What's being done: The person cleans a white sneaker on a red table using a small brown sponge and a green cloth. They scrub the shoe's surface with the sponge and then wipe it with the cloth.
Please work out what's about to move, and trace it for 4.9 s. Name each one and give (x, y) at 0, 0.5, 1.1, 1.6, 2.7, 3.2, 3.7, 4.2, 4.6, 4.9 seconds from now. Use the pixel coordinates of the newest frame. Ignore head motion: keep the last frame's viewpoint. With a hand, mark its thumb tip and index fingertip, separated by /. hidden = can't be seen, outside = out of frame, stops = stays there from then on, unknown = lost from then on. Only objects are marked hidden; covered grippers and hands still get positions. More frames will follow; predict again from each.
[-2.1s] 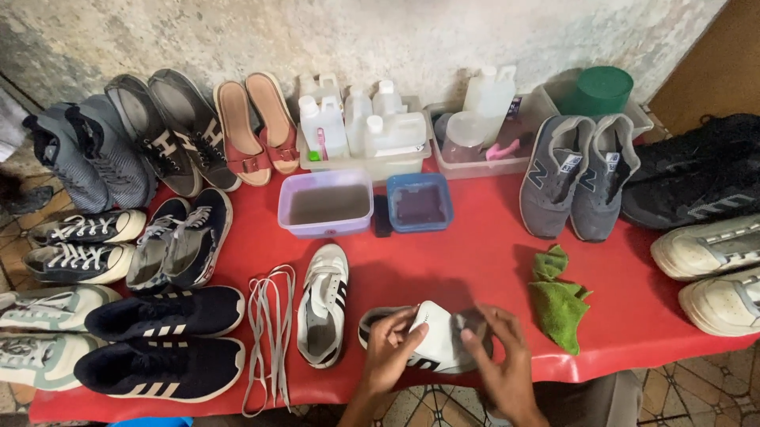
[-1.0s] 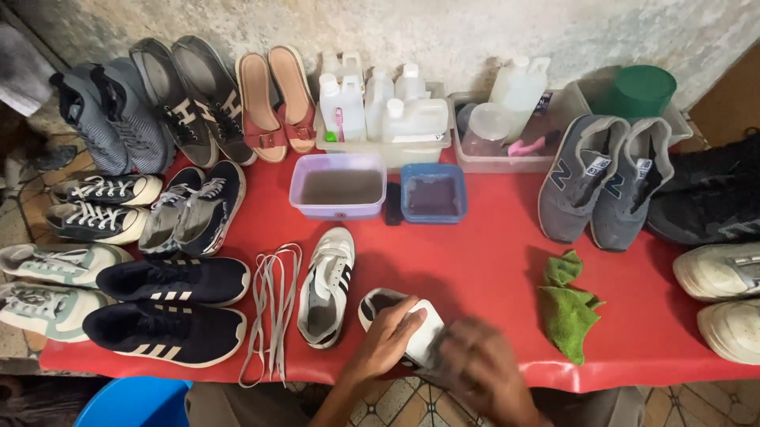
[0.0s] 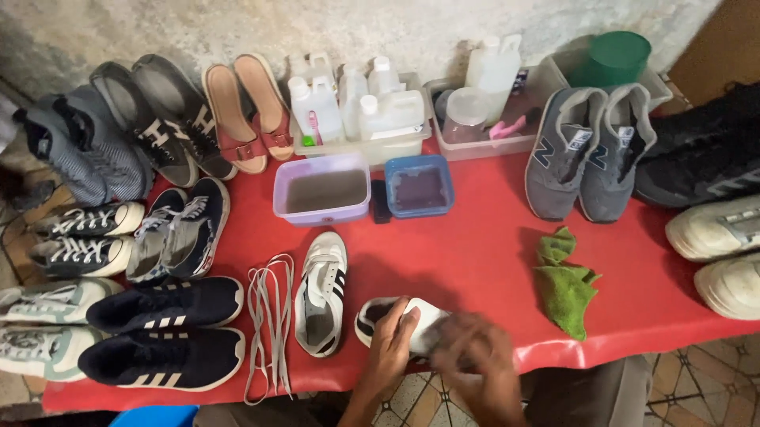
white sneaker with black stripes: (418, 329) (422, 334) (423, 333) (423, 333) (424, 334) (426, 335) (422, 333) (420, 335) (422, 335) (428, 316)
small brown scrubbing sponge: (449, 339) (455, 334) (438, 346) (435, 345) (463, 327) (463, 328) (446, 326) (446, 328) (453, 326) (451, 316)
left hand: (416, 312)/(418, 302) (411, 318)/(419, 334) (408, 319)/(403, 307) (408, 319)/(401, 307) (407, 319)/(400, 307) (407, 317)/(403, 304) (407, 317)/(401, 302) (404, 316)/(396, 306) (407, 317)/(398, 306) (422, 298)/(412, 286)
right hand: (432, 364)/(442, 334) (441, 354)/(443, 326) (440, 362)/(445, 331) (430, 358)/(438, 330) (451, 354)/(452, 329) (446, 354)/(450, 330) (431, 350)/(434, 327) (434, 352)/(436, 324) (438, 361)/(435, 336) (436, 342)/(439, 318)

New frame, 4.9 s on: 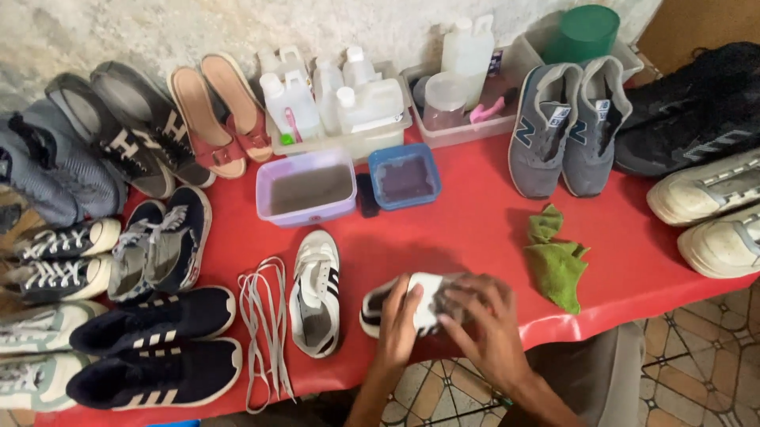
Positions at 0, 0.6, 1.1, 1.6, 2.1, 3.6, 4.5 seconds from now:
small brown scrubbing sponge: (449, 302) (438, 305) (432, 308) (489, 246) (501, 240) stops
green cloth: (555, 261) (555, 261) (555, 261) (555, 261) (548, 252) (487, 364) (451, 361)
left hand: (417, 288)/(407, 276) (414, 273)/(407, 268) (414, 272)/(406, 268) (409, 272)/(414, 284) (415, 314)/(394, 289) (456, 381)/(439, 372) (404, 382)/(375, 316)
right hand: (436, 330)/(437, 305) (425, 327)/(431, 309) (420, 332)/(424, 309) (470, 252)/(483, 235) (539, 263)/(550, 245) (546, 366)/(498, 321) (510, 356)/(529, 319)

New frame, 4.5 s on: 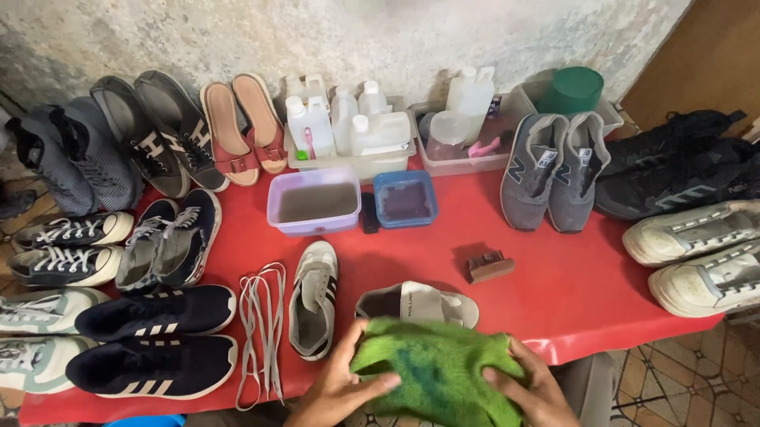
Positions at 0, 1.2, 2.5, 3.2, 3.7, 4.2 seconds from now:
green cloth: (437, 370) (481, 386) (438, 309) (433, 332) (439, 310) hidden
left hand: (394, 379)/(371, 321) (441, 377)/(455, 358) (396, 304)/(431, 296) (401, 320)/(413, 307) (412, 329)/(414, 312) (412, 297)/(406, 280)
right hand: (491, 369)/(510, 339) (481, 380)/(468, 362) (432, 316)/(445, 273) (436, 305)/(435, 302) (436, 321)/(444, 284) unknown

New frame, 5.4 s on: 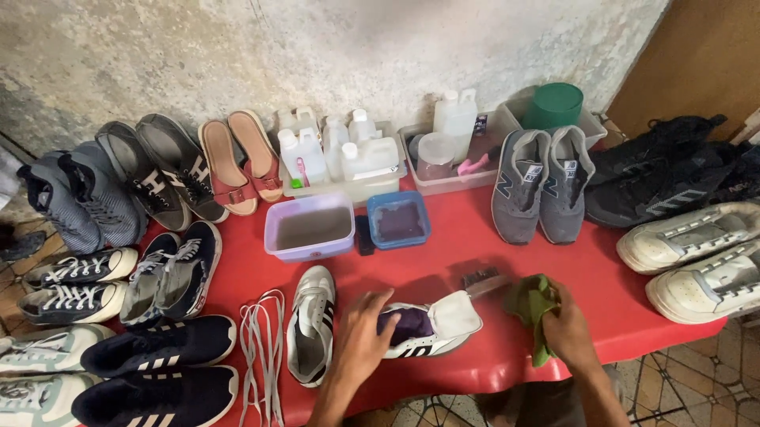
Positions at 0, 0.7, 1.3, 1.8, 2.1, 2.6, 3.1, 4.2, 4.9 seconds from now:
white sneaker with black stripes: (420, 329) (421, 325) (404, 318) (396, 315) (399, 318) (396, 320) (400, 324) (411, 344) (411, 342)
small brown scrubbing sponge: (483, 282) (483, 282) (444, 235) (386, 207) (388, 204) (401, 210) (422, 282) (435, 316) (439, 321)
green cloth: (534, 311) (529, 336) stops
left hand: (397, 314)/(394, 290) (383, 305)/(392, 282) (431, 334)/(425, 305) (426, 333)/(417, 306) (428, 337)/(419, 309) (427, 337)/(418, 313) (404, 338)/(391, 311) (423, 285)/(433, 287) (434, 287)/(441, 288)
right hand: (546, 309)/(544, 280) (487, 285)/(507, 276) (448, 246)/(452, 218) (394, 219)/(379, 193) (396, 217)/(381, 185) (404, 217)/(410, 193) (432, 291)/(423, 268) (427, 334)/(436, 303) (426, 352)/(436, 310)

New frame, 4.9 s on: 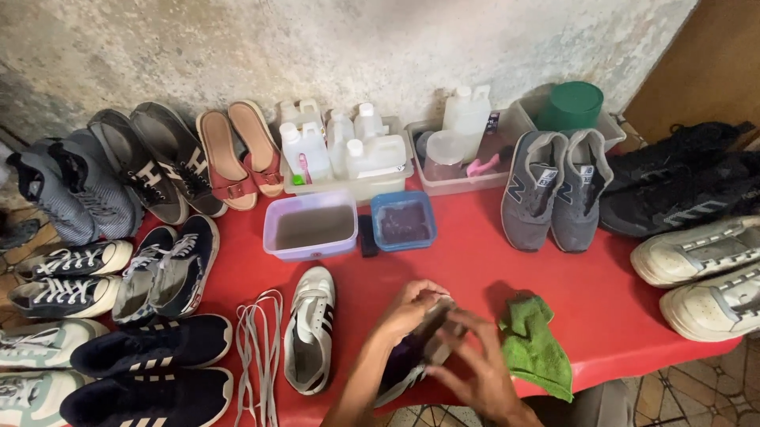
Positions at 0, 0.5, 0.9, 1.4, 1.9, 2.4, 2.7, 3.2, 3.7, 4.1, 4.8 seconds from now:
small brown scrubbing sponge: (444, 337) (449, 327) (445, 331) (440, 325) (434, 320) (442, 317) (444, 316) (452, 327) (454, 330) (446, 354) (443, 354)
left hand: (439, 296)/(446, 297) (436, 287)/(445, 296) (427, 274)/(448, 298) (424, 271)/(449, 300) (420, 270)/(447, 301) (420, 272)/(447, 300) (429, 286)/(441, 301) (437, 299)/(441, 296) stops
right hand: (429, 369)/(442, 325) (435, 353)/(448, 320) (431, 361)/(439, 326) (430, 354)/(433, 323) (428, 354)/(431, 319) (437, 345)/(436, 319) (428, 338)/(434, 310) (439, 355)/(448, 323) (445, 355)/(450, 328) (434, 373)/(440, 344) (438, 359)/(446, 339)

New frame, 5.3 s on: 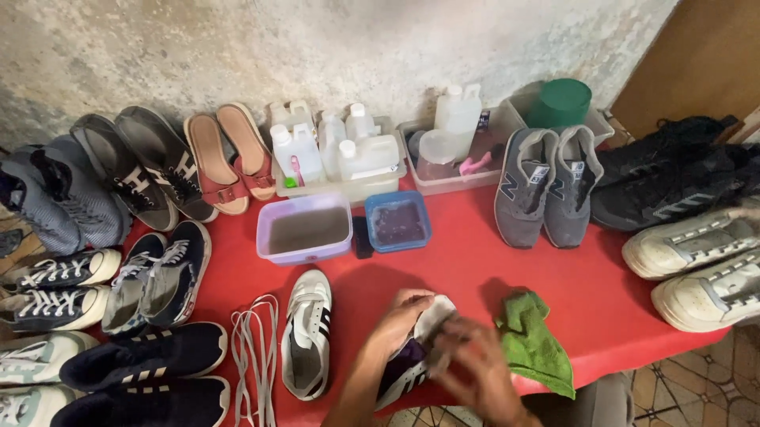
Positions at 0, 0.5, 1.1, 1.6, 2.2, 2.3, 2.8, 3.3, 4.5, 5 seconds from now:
small brown scrubbing sponge: (442, 346) (442, 333) (436, 319) (437, 320) (432, 329) (424, 320) (431, 339) (427, 340) (431, 330) (429, 332)
left hand: (431, 298)/(432, 294) (418, 274)/(445, 299) (410, 270)/(445, 298) (409, 270)/(444, 301) (407, 271)/(441, 300) (408, 271)/(440, 300) (408, 270)/(441, 300) (406, 272)/(440, 302) (407, 270)/(440, 300) (421, 283)/(438, 300)
right hand: (434, 361)/(438, 337) (439, 347)/(441, 324) (426, 345)/(431, 315) (432, 344)/(430, 316) (429, 346)/(422, 321) (427, 359)/(423, 328) (428, 368)/(421, 336) (418, 364)/(412, 335) (428, 352)/(423, 324) (425, 348)/(421, 332)

